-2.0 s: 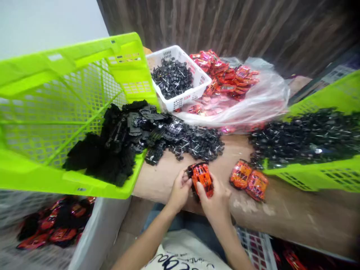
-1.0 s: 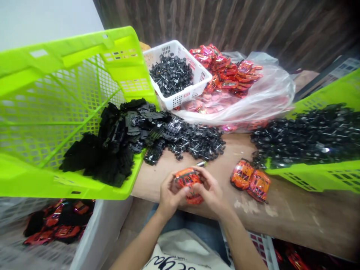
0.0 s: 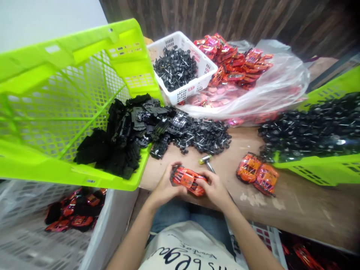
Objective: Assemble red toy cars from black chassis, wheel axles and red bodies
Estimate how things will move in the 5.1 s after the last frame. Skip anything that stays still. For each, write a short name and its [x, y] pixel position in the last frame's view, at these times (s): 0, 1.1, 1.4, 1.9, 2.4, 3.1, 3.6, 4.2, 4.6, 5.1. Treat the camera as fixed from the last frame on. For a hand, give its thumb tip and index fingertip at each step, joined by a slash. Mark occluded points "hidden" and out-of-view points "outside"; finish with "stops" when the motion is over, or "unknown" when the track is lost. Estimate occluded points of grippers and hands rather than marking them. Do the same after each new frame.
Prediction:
small hammer with black handle: [214, 173] [219, 180] [230, 197] [214, 175] [202, 157] stops
red toy car body: [188, 180] [192, 175] [192, 174] [194, 165] [195, 177] [299, 193] [295, 194] stops
black toy car chassis: hidden hidden hidden hidden [158, 150] [162, 145] [184, 166] [191, 167] [193, 164] [185, 157]
left hand: [188, 187]/[183, 165] [191, 171]/[187, 167] [189, 169]/[186, 165] [195, 170]/[196, 156] [188, 181]/[201, 172] [156, 155]/[156, 151] [170, 172]/[184, 163] [191, 175]/[181, 152] [192, 169]/[182, 158] [184, 160]/[173, 151]
right hand: [196, 178]/[193, 176] [217, 182]/[222, 182] [235, 219]/[224, 219] [220, 187]/[219, 178] [204, 180]/[195, 174] [279, 191]/[282, 184] [226, 147]/[226, 147] [199, 175]/[202, 177] [198, 177]/[202, 172] [205, 116]/[203, 113]

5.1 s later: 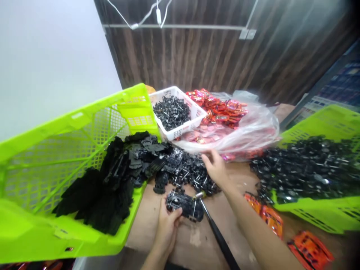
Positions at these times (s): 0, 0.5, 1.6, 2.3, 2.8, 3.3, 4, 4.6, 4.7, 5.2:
small hammer with black handle: [216, 231] [216, 231] [216, 231] [216, 231] [216, 231] [216, 231] [216, 231] [216, 231] [216, 231] [230, 241]
black toy car chassis: [185, 206] [175, 201] [193, 233] [199, 235] [181, 223] [185, 225] [194, 257] [195, 249] [195, 248] [191, 228]
red toy car body: hidden hidden [210, 224] [208, 237] [187, 227] [190, 228] [193, 239] [189, 233] [189, 229] [190, 224]
left hand: [183, 208]/[171, 194] [174, 202]/[163, 192] [191, 226]/[187, 209] [212, 243]/[204, 223] [187, 224]/[182, 209] [188, 225]/[187, 217] [183, 247]/[185, 229] [191, 239]/[189, 234] [191, 237]/[189, 233] [185, 219]/[183, 214]

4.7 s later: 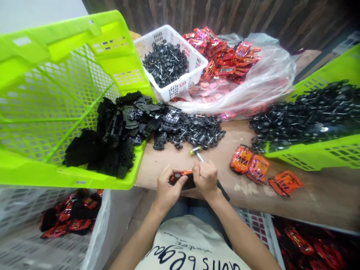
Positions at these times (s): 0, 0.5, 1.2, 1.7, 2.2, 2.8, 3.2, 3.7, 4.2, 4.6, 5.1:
small hammer with black handle: [201, 159] [218, 178] [214, 176] stops
black toy car chassis: [186, 181] [185, 171] hidden hidden hidden hidden hidden hidden hidden hidden hidden
red toy car body: [184, 174] [185, 172] [198, 167] [244, 164] [259, 163] stops
black toy car chassis: hidden [160, 140] [160, 140] [160, 140] [161, 153] [178, 155] [181, 153] [177, 156] [175, 157] [185, 160] [191, 160]
left hand: [185, 177]/[183, 175] [180, 167]/[179, 164] [194, 174]/[200, 161] [176, 154]/[175, 147] [164, 154]/[166, 149] [183, 156]/[176, 152] [188, 157]/[179, 152] [175, 152]/[164, 149] [172, 154]/[164, 148] [186, 158]/[179, 150] [194, 164]/[190, 156]
right hand: [194, 163]/[193, 175] [227, 203]/[222, 199] [205, 174]/[204, 159] [242, 167]/[241, 156] [213, 152]/[211, 148] [199, 150]/[201, 151] [193, 162]/[189, 163] unknown

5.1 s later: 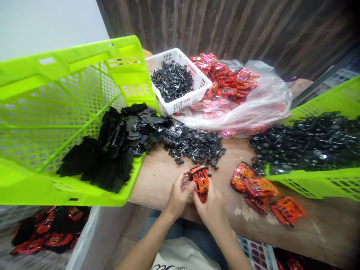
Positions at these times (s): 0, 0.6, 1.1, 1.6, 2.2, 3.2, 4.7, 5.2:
small hammer with black handle: [217, 201] [217, 201] [217, 201] [217, 201] [217, 201] [212, 206] [204, 192] [204, 192]
black toy car chassis: [193, 178] [189, 181] [185, 183] [187, 188] [189, 196] [186, 182] hidden hidden
red toy car body: [201, 182] [188, 183] [185, 190] [191, 189] [185, 187] [183, 180] [257, 173] [257, 173]
black toy car chassis: hidden hidden hidden hidden hidden hidden [168, 147] [172, 161]
left hand: [196, 184]/[191, 173] [189, 188]/[183, 175] [185, 186]/[184, 179] [185, 203]/[182, 177] [187, 191]/[185, 188] [180, 179]/[177, 167] [170, 146]/[166, 147] [169, 170]/[163, 160]
right hand: [195, 193]/[205, 177] [193, 189]/[193, 176] [190, 184]/[190, 187] [195, 182]/[191, 186] [193, 186]/[192, 188] [221, 221]/[217, 230] [222, 171]/[217, 168] [185, 168]/[182, 168]

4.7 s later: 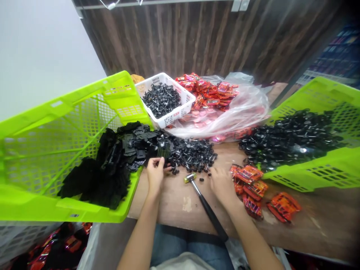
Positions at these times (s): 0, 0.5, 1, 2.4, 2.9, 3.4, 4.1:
black toy car chassis: [161, 159] [167, 172] [171, 178] [172, 178] [171, 178] [169, 178] [181, 182]
red toy car body: hidden hidden hidden hidden hidden [180, 124] [192, 186]
left hand: [163, 158]/[160, 159] [164, 182]/[158, 173] [172, 176]/[170, 173] [170, 174]/[161, 170] [168, 175]/[161, 169] [167, 176]/[160, 172] [187, 186]/[185, 175]
right hand: [215, 177]/[210, 174] [179, 178]/[176, 178] [188, 178]/[183, 179] [165, 125]/[167, 126] unknown

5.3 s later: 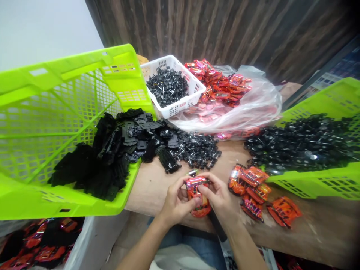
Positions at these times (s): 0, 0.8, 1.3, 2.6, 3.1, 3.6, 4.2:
small hammer with black handle: [214, 218] [214, 218] [214, 218] [209, 221] [203, 191] stops
black toy car chassis: hidden [181, 191] [180, 207] [183, 196] hidden hidden hidden
red toy car body: [197, 195] [180, 197] [181, 200] [183, 197] [186, 191] [204, 209] [222, 185]
left hand: [202, 200]/[196, 179] [179, 193]/[177, 190] [177, 210]/[174, 196] [179, 190]/[178, 186] [187, 194]/[187, 176] [192, 213]/[204, 197] [170, 167]/[158, 151]
right hand: [201, 184]/[197, 178] [185, 197]/[184, 194] [193, 191]/[187, 192] [224, 246]/[217, 252] [209, 205]/[208, 190] [213, 214]/[205, 203] [225, 190]/[218, 182]

